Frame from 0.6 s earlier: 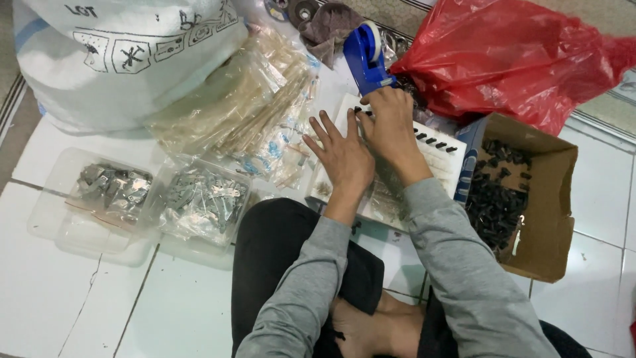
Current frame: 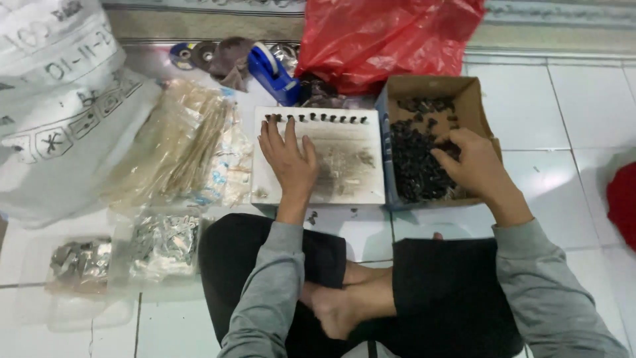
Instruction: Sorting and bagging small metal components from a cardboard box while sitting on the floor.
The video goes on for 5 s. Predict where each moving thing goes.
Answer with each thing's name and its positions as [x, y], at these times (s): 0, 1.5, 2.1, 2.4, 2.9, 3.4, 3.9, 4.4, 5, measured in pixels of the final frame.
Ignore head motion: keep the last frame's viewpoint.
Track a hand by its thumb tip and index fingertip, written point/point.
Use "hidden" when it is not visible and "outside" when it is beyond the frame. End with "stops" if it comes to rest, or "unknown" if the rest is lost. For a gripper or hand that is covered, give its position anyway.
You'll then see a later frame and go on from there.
small black T-shaped component: hidden hidden hidden hidden [402, 160] [373, 166] [374, 167] [373, 169] [378, 153]
small black component: hidden hidden hidden hidden [377, 162] [367, 162] [369, 164] [370, 166] [361, 158]
left hand: [305, 138]/[294, 118] [429, 179]/[425, 185] [425, 186]/[426, 187] [422, 188]/[420, 191] [375, 166]/[376, 158] [366, 165]/[368, 159] [368, 167]/[369, 162] [370, 169]/[373, 163] [368, 156]/[369, 144]
right hand: [436, 153]/[438, 145] [444, 182]/[437, 178] [436, 183]/[431, 181] [441, 184]/[436, 179] [421, 164]/[420, 156] [377, 166]/[376, 160] [378, 167]/[377, 163] [379, 169]/[376, 166] [384, 153]/[383, 149]

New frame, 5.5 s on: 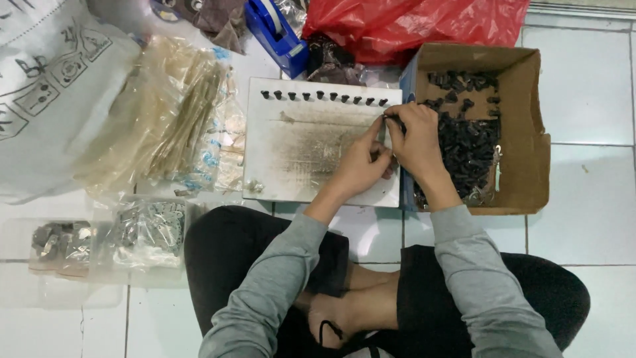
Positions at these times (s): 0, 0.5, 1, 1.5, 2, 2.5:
small black component: [375, 155] [370, 152] [372, 151] [384, 190] hidden hidden
left hand: [387, 156]/[381, 122] [382, 151]/[373, 120] [386, 150]/[376, 119] [397, 187]/[405, 167] [454, 190]/[454, 176] [430, 154]/[459, 128]
right hand: [387, 119]/[384, 114] [385, 119]/[381, 112] [400, 119]/[394, 101] [447, 145]/[446, 131] [451, 178]/[452, 167] [449, 184]/[443, 180]

